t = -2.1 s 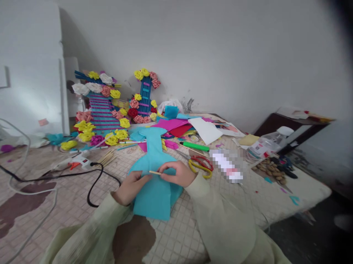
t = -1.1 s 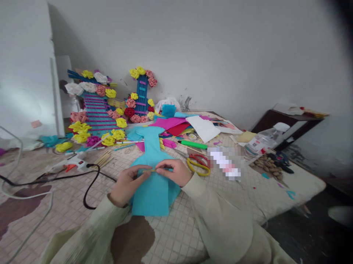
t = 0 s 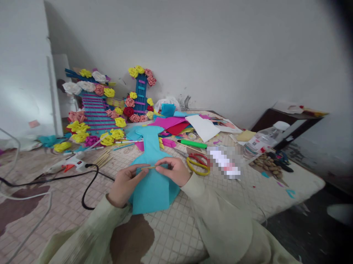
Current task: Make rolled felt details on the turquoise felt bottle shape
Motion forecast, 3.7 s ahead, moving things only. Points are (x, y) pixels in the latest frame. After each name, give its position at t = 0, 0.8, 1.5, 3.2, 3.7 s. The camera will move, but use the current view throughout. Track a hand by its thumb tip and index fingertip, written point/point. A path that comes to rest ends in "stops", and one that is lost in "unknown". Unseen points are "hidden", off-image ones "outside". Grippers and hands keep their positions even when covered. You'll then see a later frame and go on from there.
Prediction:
short wooden stick: (152, 167) (152, 167) (153, 167) (157, 156) (161, 151)
rectangular turquoise felt piece: (151, 190) (151, 190) (151, 190) (152, 179) (147, 180)
left hand: (151, 170)/(151, 167) (149, 168)/(150, 166) (149, 169)/(149, 166) (152, 180)/(149, 180) (142, 176)/(138, 180)
right hand: (156, 169)/(155, 167) (156, 169)/(155, 167) (156, 169)/(154, 166) (162, 160)/(162, 159) (167, 154)/(165, 157)

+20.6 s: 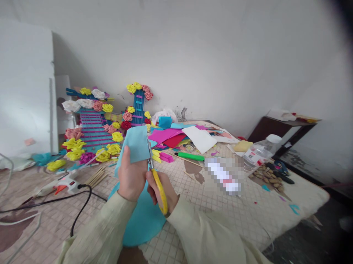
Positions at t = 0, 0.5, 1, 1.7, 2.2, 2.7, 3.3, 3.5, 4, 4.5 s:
rectangular turquoise felt piece: (136, 144) (137, 145) (137, 145) (137, 144) (137, 145) (141, 146) stops
left hand: (128, 145)/(136, 134) (130, 145)/(139, 134) (130, 146)/(142, 135) (129, 145)/(141, 134) (130, 145)/(143, 135) (133, 147)/(148, 139) (133, 147)/(148, 139) (132, 147)/(149, 139) (135, 149)/(152, 142) (135, 148)/(147, 139)

